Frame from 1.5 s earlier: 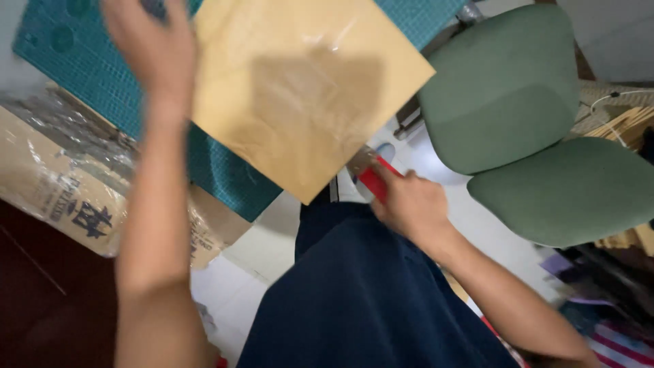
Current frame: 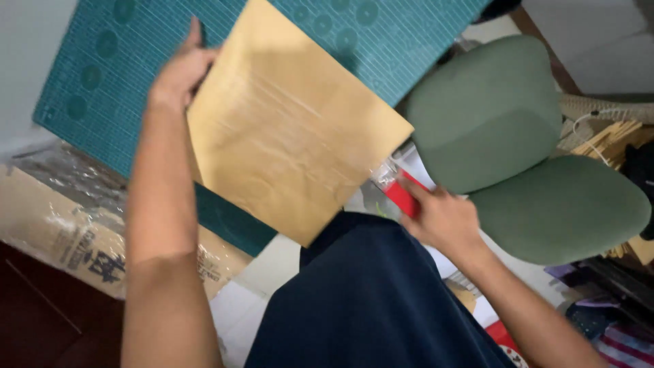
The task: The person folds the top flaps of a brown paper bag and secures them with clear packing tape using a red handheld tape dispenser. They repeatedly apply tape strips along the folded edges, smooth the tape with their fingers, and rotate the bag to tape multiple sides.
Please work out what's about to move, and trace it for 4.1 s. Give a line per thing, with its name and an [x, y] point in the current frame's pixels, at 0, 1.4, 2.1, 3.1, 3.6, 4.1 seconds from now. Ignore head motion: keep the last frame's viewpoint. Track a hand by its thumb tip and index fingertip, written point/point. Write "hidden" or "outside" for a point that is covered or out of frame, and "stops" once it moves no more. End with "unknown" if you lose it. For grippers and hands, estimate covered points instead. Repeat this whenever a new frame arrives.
brown paper package: [291, 128] [255, 137] [279, 123] [291, 130] [269, 141] [303, 108]
red tape dispenser with clear tape roll: [401, 190] [393, 187] [365, 191] [409, 206] outside [192, 80]
left hand: [227, 45]/[191, 17] [201, 46]/[199, 54] [266, 60]/[253, 51] [223, 27]/[219, 52] [259, 149]/[241, 129] [297, 189]/[266, 203]
right hand: [401, 216]/[404, 176] [386, 195]/[417, 192] [370, 201]/[381, 199] [421, 211]/[423, 192] outside [184, 66]/[163, 70]

